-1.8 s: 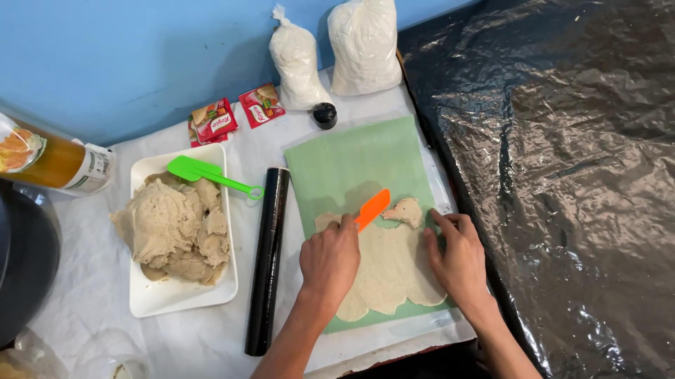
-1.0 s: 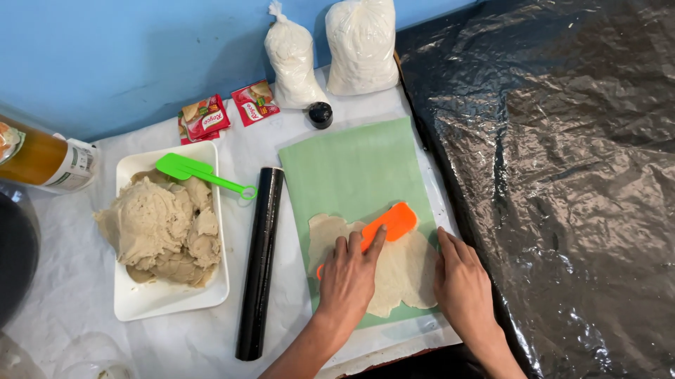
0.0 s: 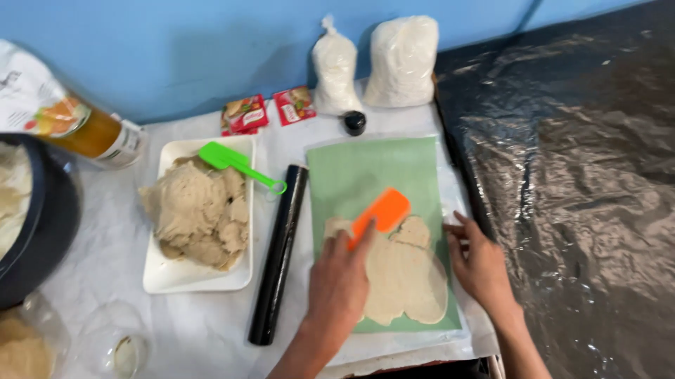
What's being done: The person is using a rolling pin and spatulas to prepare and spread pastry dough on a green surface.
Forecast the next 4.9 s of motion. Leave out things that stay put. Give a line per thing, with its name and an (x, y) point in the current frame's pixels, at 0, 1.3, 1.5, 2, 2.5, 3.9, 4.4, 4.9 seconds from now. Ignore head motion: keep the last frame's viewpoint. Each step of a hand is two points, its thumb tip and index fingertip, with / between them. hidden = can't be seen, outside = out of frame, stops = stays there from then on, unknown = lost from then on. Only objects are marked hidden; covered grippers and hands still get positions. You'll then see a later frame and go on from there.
orange spatula: (366, 223) (212, 254) stops
black rolling pin: (278, 255) (280, 245) (298, 254) (351, 262) (365, 272) (369, 279) (365, 254) (366, 270)
green sheet mat: (382, 234) (363, 245) (367, 246) (346, 257) stops
flattened sheet of dough: (388, 272) (388, 272) (388, 272) (388, 272) (370, 310) (373, 311) (369, 304) (378, 308)
left hand: (353, 266)/(368, 223) (287, 287)/(264, 279) (302, 297)/(280, 284) (333, 290)/(326, 256) (363, 289)/(340, 255) (368, 298)/(361, 274) (368, 243)/(346, 210) (376, 275)/(351, 239)
right hand: (452, 238)/(455, 213) (407, 163)/(410, 145) (403, 164)/(404, 145) (431, 201)/(424, 183) (415, 249)/(418, 213) (422, 289)/(427, 245) (407, 228)/(417, 190) (405, 256)/(423, 214)

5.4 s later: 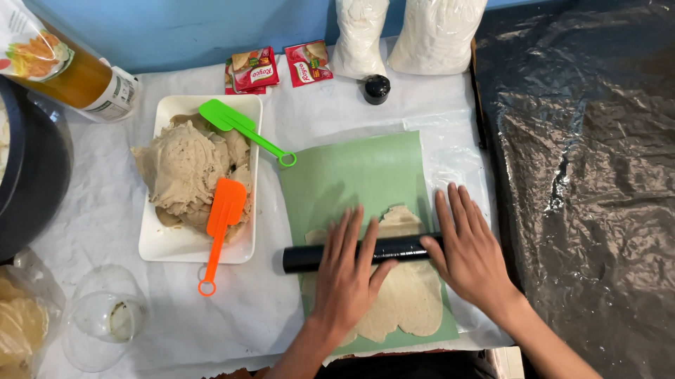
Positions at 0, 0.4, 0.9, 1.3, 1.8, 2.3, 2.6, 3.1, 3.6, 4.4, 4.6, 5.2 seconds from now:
black rolling pin: (383, 251) (381, 241) (375, 208) (374, 198) (383, 212) (381, 184) (377, 178) (389, 243) (389, 207) (386, 207) (382, 190) (383, 203)
left hand: (394, 264)/(369, 216) (382, 248)/(365, 215) (379, 191)/(357, 158) (379, 217)/(368, 184) (389, 232)/(384, 201) (390, 184)/(371, 151) (379, 196)/(374, 164) (394, 252)/(380, 215) (393, 180)/(365, 139) (385, 188)/(364, 154) (386, 177)/(366, 147) (394, 218)/(373, 184)
right hand: (423, 238)/(444, 191) (417, 241)/(430, 200) (413, 157)/(430, 125) (412, 151)/(401, 128) (422, 208)/(426, 174) (418, 145)/(435, 113) (424, 151)/(435, 127) (430, 244)/(441, 203) (428, 167)/(446, 126) (411, 165)/(434, 125) (416, 128)/(442, 95) (413, 161)/(439, 123)

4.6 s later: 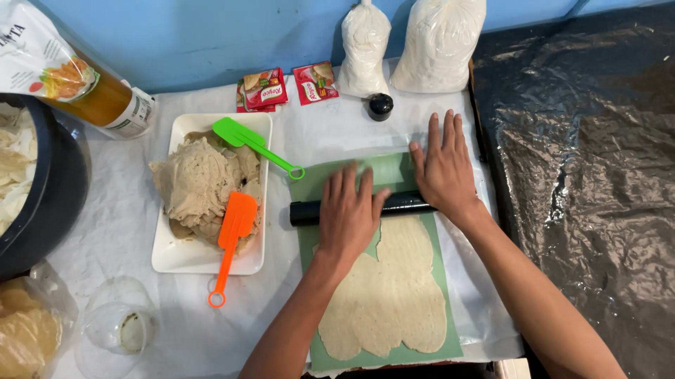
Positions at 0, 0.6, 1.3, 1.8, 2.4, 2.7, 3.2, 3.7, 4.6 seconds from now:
black rolling pin: (384, 205) (385, 217) (391, 252) (393, 285) (386, 294) (305, 260) (294, 267) (289, 252) (283, 265)
green sheet mat: (372, 256) (372, 256) (372, 256) (372, 256) (372, 256) (374, 258) (386, 255) (403, 256) (386, 266)
flattened sheet of dough: (382, 290) (379, 291) (381, 294) (388, 298) (380, 282) (383, 288) (396, 289) (415, 291) (393, 300)
left hand: (387, 192)/(367, 165) (396, 232)/(375, 199) (392, 221)/(368, 187) (393, 300)/(381, 258) (378, 316)/(368, 300) (315, 281)/(293, 270) (307, 286)/(282, 279) (285, 279)/(263, 269) (225, 253)/(224, 255)
right hand: (414, 146)/(437, 115) (412, 177)/(436, 141) (429, 209)/(451, 174) (439, 292)/(461, 249) (495, 329)/(511, 306) (466, 329)/(459, 318) (482, 335)/(473, 320) (503, 331)/(499, 321) (310, 281)/(309, 258)

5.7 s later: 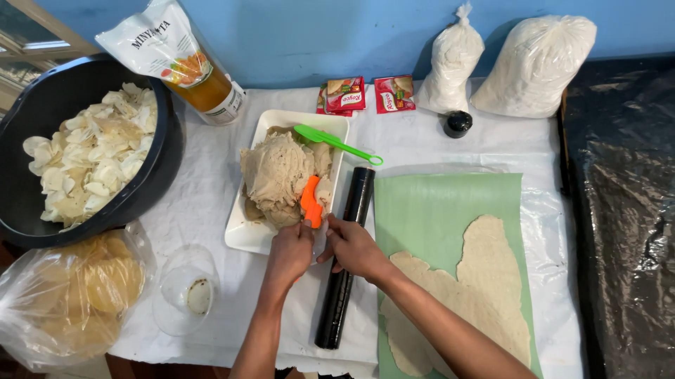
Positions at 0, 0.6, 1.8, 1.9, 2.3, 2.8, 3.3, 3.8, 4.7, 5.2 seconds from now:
orange spatula: (312, 216) (312, 221) (305, 236) (308, 235) (389, 275) (433, 277) (431, 284) (424, 270) (312, 216) (308, 223)
small lump of dough: hidden (320, 184) (303, 194) (307, 193) (413, 241) hidden hidden hidden (446, 262) (446, 262)
left hand: (306, 220)/(310, 243) (306, 222)/(310, 243) (297, 238)/(310, 264) (299, 239)/(312, 265) (385, 284)/(386, 296) (414, 326)/(424, 274) (409, 322)/(427, 276) (403, 302)/(420, 263) (315, 250)/(313, 216) (359, 275)/(331, 258)
right hand: (329, 231)/(327, 216) (350, 225)/(346, 213) (333, 202)/(329, 193) (333, 200)/(330, 192) (448, 206)/(448, 188) (481, 282)/(478, 253) (494, 284)/(484, 263) (500, 281)/(493, 263) (500, 239)/(504, 218) (505, 189)/(527, 155)

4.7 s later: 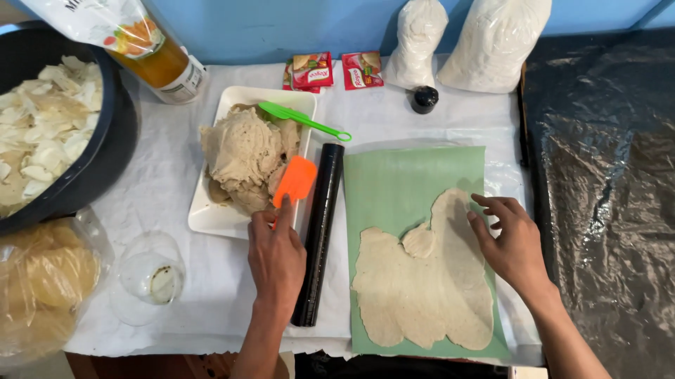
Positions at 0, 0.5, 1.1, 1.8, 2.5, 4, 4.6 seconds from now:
black rolling pin: (319, 235) (321, 228) (407, 255) (422, 235) (418, 230) (421, 263) (420, 274)
left hand: (288, 233)/(285, 198) (334, 256)/(305, 240) (376, 273)/(390, 240) (417, 225)/(401, 189) (405, 249)/(398, 215) (415, 264)/(399, 227) (399, 290)/(395, 263)
right hand: (471, 216)/(475, 195) (476, 167)/(497, 133) (498, 238)/(511, 208) (459, 219)/(474, 182) (462, 223)/(477, 184) (452, 263)/(475, 223) (450, 288)/(474, 244)

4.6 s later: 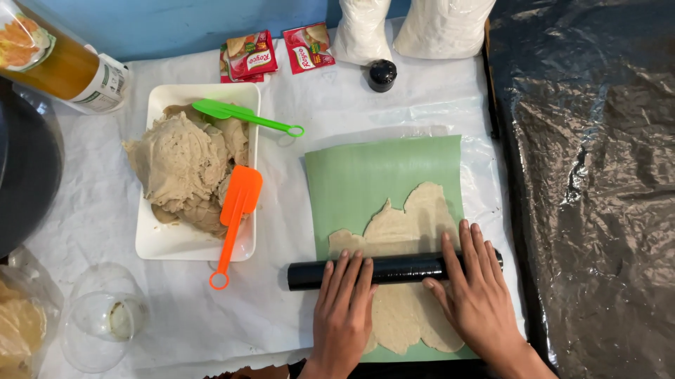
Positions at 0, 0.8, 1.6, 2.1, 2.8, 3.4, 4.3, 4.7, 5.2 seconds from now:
black rolling pin: (394, 268) (395, 215) (412, 253) (405, 218) (399, 184) (405, 233) (398, 168) (407, 244) (406, 210)
flattened sheet of dough: (399, 286) (406, 281) (409, 286) (407, 284) (406, 278) stops
left hand: (375, 289)/(367, 261) (382, 178)/(354, 144) (396, 275)/(386, 243) (387, 198)/(366, 157) (394, 207)/(380, 172) (396, 254)/(385, 222) (384, 187)/(374, 155) (392, 264)/(382, 232) (393, 186)/(375, 142)
right hand: (426, 281)/(447, 231) (416, 161)/(423, 124) (444, 257)/(451, 224) (426, 184)/(440, 141) (440, 91)/(442, 79) (437, 244)/(443, 207) (442, 98)/(446, 83) (437, 245)/(450, 211) (434, 172)/(446, 129)

